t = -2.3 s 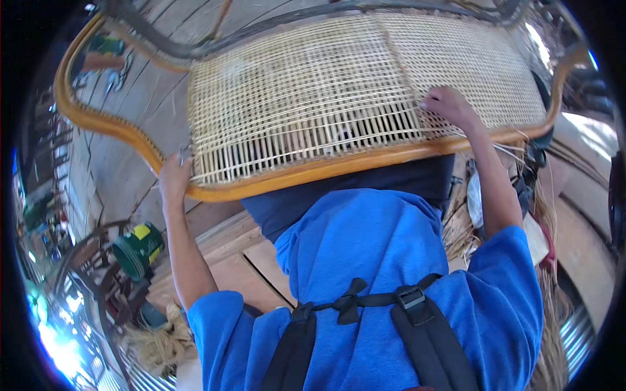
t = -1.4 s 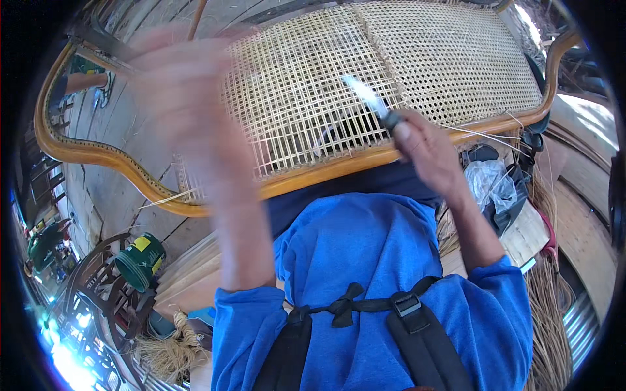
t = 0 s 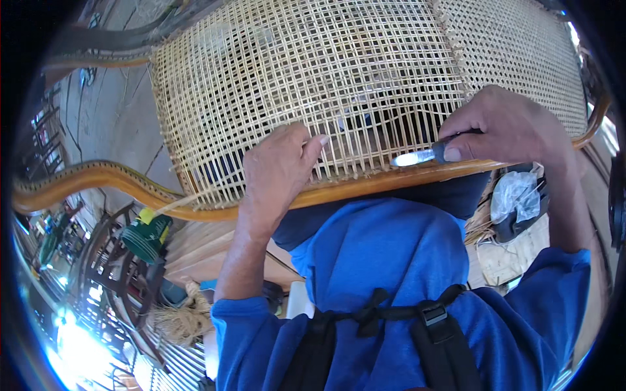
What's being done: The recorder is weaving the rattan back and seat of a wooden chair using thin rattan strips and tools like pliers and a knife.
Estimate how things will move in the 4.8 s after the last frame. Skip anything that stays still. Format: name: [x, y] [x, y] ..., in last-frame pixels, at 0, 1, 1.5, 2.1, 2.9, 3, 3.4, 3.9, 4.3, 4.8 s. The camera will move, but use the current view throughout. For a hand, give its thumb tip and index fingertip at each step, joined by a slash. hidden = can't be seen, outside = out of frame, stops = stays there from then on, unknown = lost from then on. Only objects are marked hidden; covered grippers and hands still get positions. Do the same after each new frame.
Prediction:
knife with dark wrapped handle: [433, 153] [416, 118] [430, 147] [398, 116] [473, 117] [472, 117] [475, 90] [470, 71] [492, 75] [473, 136]
left hand: [322, 141]/[301, 145] [316, 132]/[302, 145] [371, 175]/[358, 156] [322, 124]/[306, 134] [431, 144]/[423, 118] [430, 142]/[422, 114] [436, 112]/[429, 105] [436, 106]/[434, 100] [432, 172]/[427, 149] [422, 186]/[418, 146]
right hand: [454, 152]/[455, 147] [429, 110]/[435, 114] [446, 146]/[444, 138] [414, 112]/[424, 113] [488, 130]/[488, 117] [487, 134]/[488, 117] [482, 116]/[494, 105] [485, 99]/[490, 88] [500, 104]/[509, 90] [489, 152]/[499, 142]

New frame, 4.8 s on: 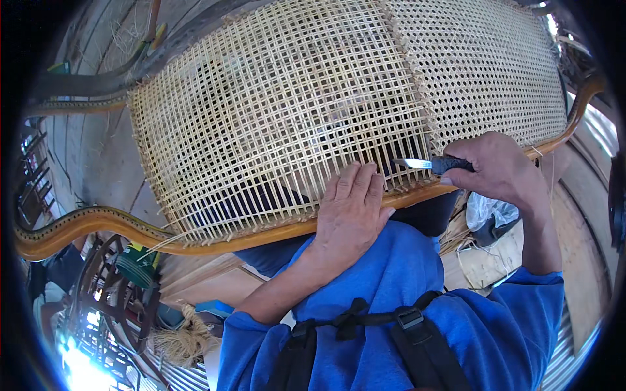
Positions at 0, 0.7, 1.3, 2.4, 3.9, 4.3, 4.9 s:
knife with dark wrapped handle: [433, 164] [436, 150] [452, 154] [418, 183] [465, 114] [464, 105] [470, 109]
black-handled cutting pliers: hidden hidden hidden hidden [455, 246] [477, 225] [471, 176]
left hand: [387, 214]/[381, 178] [397, 201]/[377, 160] [394, 202]/[375, 158] [401, 215]/[380, 166] [445, 125]/[437, 108] [442, 108]/[439, 104] [456, 121]/[446, 117]
right hand: [449, 179]/[461, 166] [450, 163]/[456, 150] [463, 167]/[473, 166] [423, 213]/[432, 189] [451, 246]/[451, 233] [460, 167]/[457, 191] [439, 154]/[447, 156]

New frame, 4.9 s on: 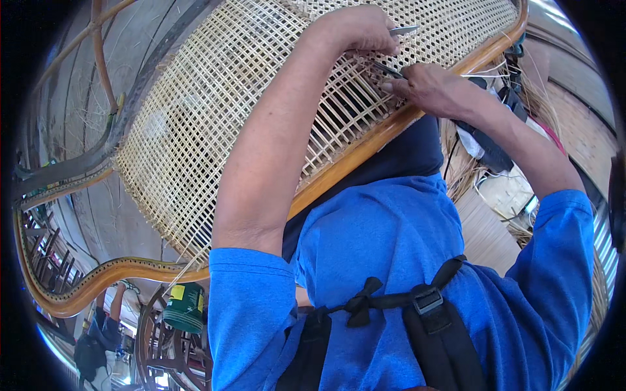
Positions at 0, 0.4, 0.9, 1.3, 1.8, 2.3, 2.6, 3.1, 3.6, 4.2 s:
knife with dark wrapped handle: [396, 31] [373, 48] [340, 75] [359, 63] [366, 61] [361, 58] [265, 104] [353, 63] stops
black-handled cutting pliers: [430, 93] [453, 154] [447, 172] stops
thin rattan strip: hidden hidden hidden [351, 62] [361, 72] [368, 71] [391, 73] [374, 82] stops
left hand: [389, 49]/[379, 51] [433, 109]/[417, 110] [352, 88]/[345, 100] [355, 72]/[346, 69] [354, 77]/[346, 70] [353, 71]/[341, 66] [280, 111]/[271, 107] [354, 72]/[344, 70] [353, 71]/[343, 69] [356, 71]/[349, 66]
right hand: [386, 87]/[401, 88] [449, 160]/[457, 142] [422, 72]/[415, 48] [381, 76]/[371, 63] [381, 82]/[370, 68] [375, 79]/[362, 60] [382, 77]/[368, 57] [376, 83]/[362, 67] [374, 83]/[361, 62] [373, 79]/[365, 64]

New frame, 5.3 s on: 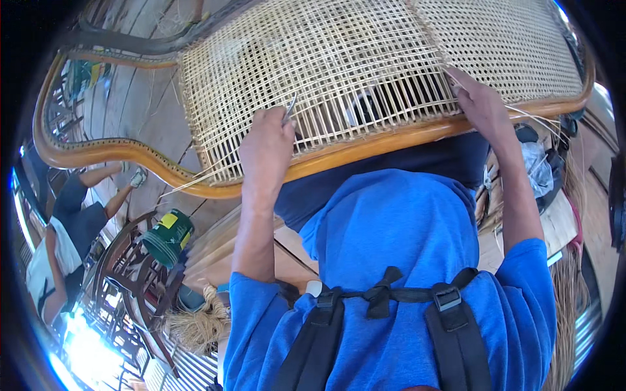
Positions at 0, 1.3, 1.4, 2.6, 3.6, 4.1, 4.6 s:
knife with dark wrapped handle: [288, 114] [297, 110] [297, 110] [350, 154] [443, 61] [283, 180] [270, 115]
thin rattan strip: [452, 78] [459, 65] [459, 65] [372, 87] [372, 87] [304, 115] [368, 76]
left hand: [287, 123]/[280, 116] [309, 113]/[293, 126] [309, 113]/[293, 125] [378, 156]/[388, 153] [399, 128]/[379, 99] [270, 175]/[290, 159] [271, 116]/[283, 127]
right hand: [460, 90]/[454, 71] [447, 70]/[461, 84] [447, 70]/[461, 84] [493, 176]/[504, 161] [464, 63]/[479, 70] [318, 114]/[317, 103] outside

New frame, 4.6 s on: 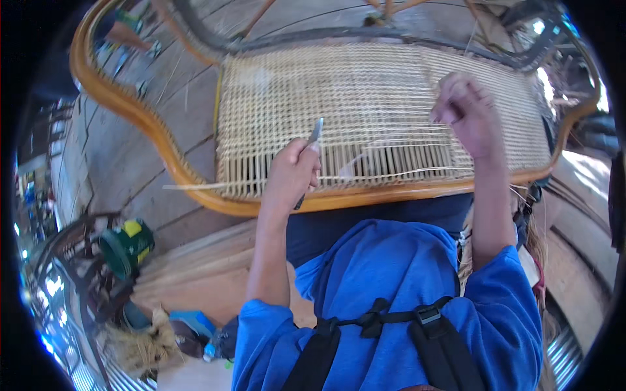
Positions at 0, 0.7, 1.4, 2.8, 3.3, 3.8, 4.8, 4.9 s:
knife with dark wrapped handle: [311, 147] [313, 150] [333, 153] [275, 185] [326, 173] [322, 169] [318, 165] [253, 188]
thin rattan strip: [396, 137] [359, 155] [347, 154] [345, 167] [348, 171] [344, 171] [333, 168] [333, 168]
left hand: [314, 147]/[318, 161] [312, 159]/[311, 155] [328, 161]/[321, 158] [328, 159]/[320, 162] [344, 175]/[315, 177] [335, 168]/[312, 176] [318, 166]/[301, 170] [311, 162]/[299, 169]
right hand: [456, 85]/[445, 87] [378, 153]/[379, 149] [373, 152]/[378, 155] [377, 165]/[383, 166] [381, 168]/[384, 169] [377, 166]/[382, 167] [365, 163]/[370, 163] [366, 163]/[371, 165]

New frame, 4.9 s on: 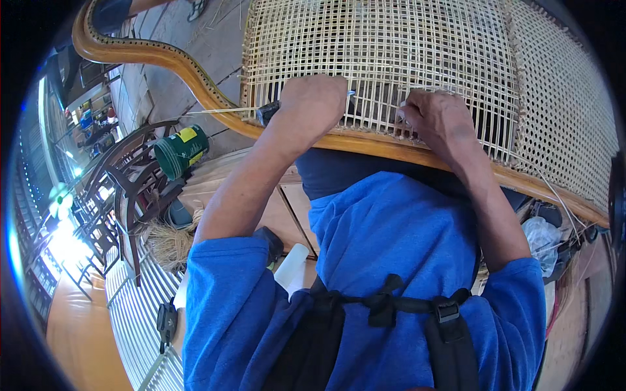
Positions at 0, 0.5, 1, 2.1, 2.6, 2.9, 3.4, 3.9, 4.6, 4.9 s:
knife with dark wrapped handle: [271, 112] [339, 101] [334, 100] [320, 100] [263, 110] [270, 116] [276, 122] [279, 118] [338, 85] [336, 83]
thin rattan strip: [377, 102] [380, 104] [376, 102] [372, 103] [369, 98] [372, 102] [371, 94] [371, 91] [371, 87] [372, 84]
left hand: [342, 92]/[328, 98] [356, 103]/[326, 104] [350, 106]/[318, 107] [342, 104]/[311, 107] [322, 90]/[316, 94] [344, 102]/[324, 101] [347, 98]/[323, 99] [345, 98]/[323, 94] [341, 93]/[333, 89] [345, 91]/[335, 85]
right hand: [407, 107]/[415, 110] [409, 109]/[415, 112] [406, 107]/[412, 108] [405, 108]/[411, 111] [405, 104]/[411, 108] [412, 109]/[417, 112] [404, 98]/[408, 100] [395, 95]/[406, 91] [397, 89]/[410, 88] [398, 87]/[410, 85]

